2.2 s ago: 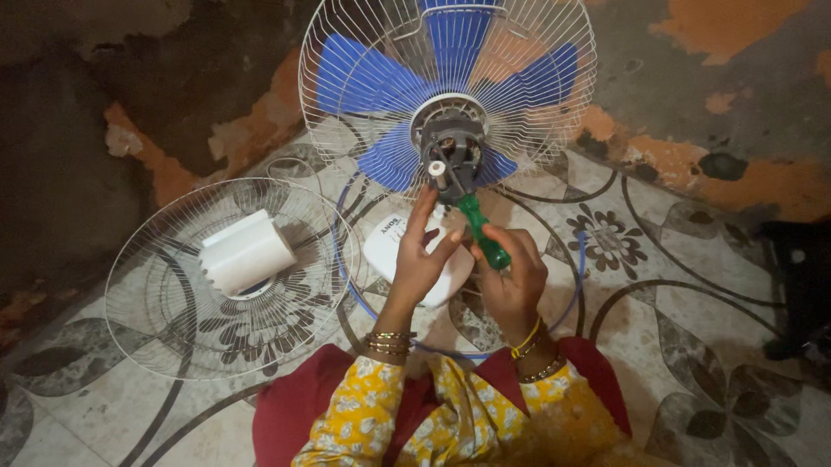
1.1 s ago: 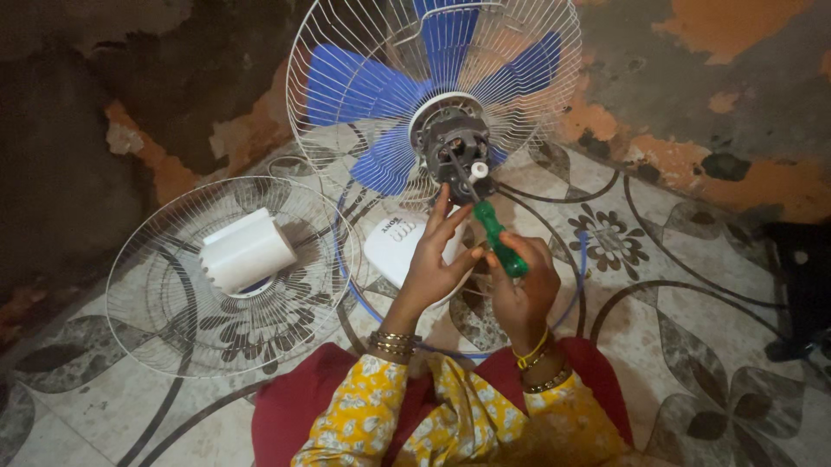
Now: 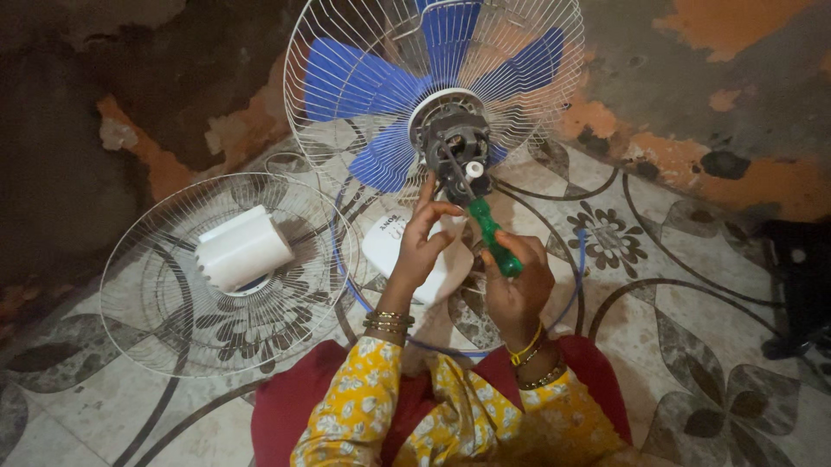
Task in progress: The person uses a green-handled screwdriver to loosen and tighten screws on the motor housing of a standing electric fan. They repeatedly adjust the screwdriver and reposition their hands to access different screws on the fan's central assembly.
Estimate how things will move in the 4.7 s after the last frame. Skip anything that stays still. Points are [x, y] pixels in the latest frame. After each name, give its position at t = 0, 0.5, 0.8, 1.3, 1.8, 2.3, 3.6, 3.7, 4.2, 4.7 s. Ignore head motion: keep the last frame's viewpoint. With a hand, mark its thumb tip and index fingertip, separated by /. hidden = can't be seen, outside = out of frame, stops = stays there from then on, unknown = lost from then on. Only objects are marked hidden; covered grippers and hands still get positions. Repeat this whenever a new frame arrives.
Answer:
green-handled screwdriver: [479, 211] [484, 215] [471, 218] [494, 207] [472, 239] [522, 234] [511, 227] stops
left hand: [451, 231]/[458, 212] [454, 238]/[462, 216] [455, 238]/[461, 216] [458, 239]/[464, 216] [470, 248]/[472, 227] [421, 222]/[404, 191] [500, 267]/[497, 222] [499, 267]/[498, 222] [498, 267]/[499, 223] [492, 262]/[490, 220]
right hand: [483, 250]/[502, 234] [482, 251]/[506, 241] [476, 263]/[475, 251] [498, 242]/[520, 229] [502, 254]/[511, 246] [552, 260]/[570, 249] [534, 259]/[544, 252] stops

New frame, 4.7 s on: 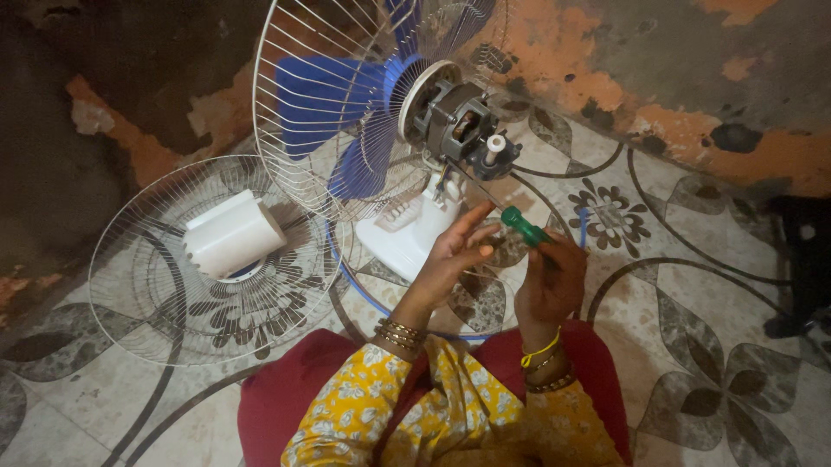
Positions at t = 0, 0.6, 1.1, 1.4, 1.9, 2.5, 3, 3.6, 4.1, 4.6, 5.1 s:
green-handled screwdriver: [510, 217] [511, 216] [498, 223] [487, 232] [484, 233] [474, 239] [462, 249] [461, 245] [454, 245] [445, 246] [463, 245]
left hand: [491, 251]/[488, 205] [487, 251]/[484, 205] [469, 240]/[470, 204] [459, 232]/[462, 203] [457, 233]/[456, 199] [459, 234]/[456, 197] [466, 251]/[461, 217] [448, 237]/[451, 210] [451, 225]/[457, 206] [448, 220]/[450, 214] [463, 243]/[449, 201]
right hand: [534, 252]/[544, 244] [536, 249]/[550, 240] [515, 258]/[532, 239] [506, 263]/[513, 256] [496, 266]/[511, 257] [482, 264]/[484, 262] [459, 283]/[467, 266] [462, 281]/[478, 254] [461, 286]/[465, 259] [444, 317]/[458, 262] [472, 299]/[480, 255]

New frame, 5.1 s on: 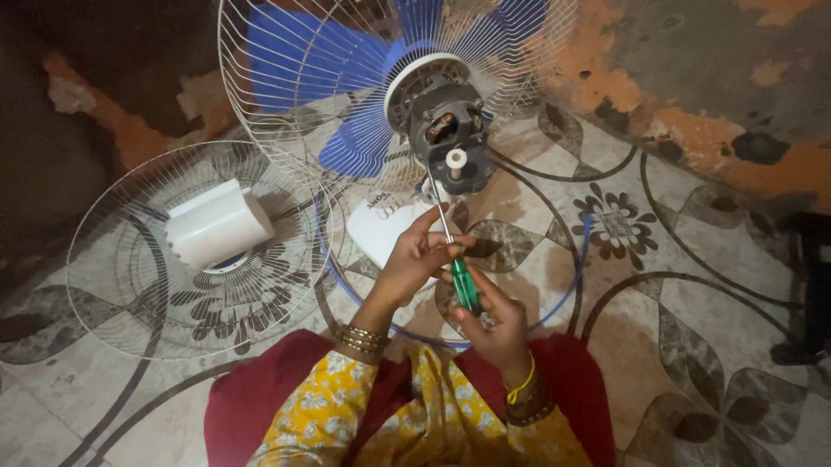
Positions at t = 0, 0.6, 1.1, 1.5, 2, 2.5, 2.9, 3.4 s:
right hand: [460, 308]/[470, 261] [463, 307]/[473, 263] [463, 304]/[471, 263] [464, 304]/[476, 277] [435, 325]/[453, 292] [441, 319]/[444, 299] [447, 319]/[452, 299] [448, 315]/[452, 296]

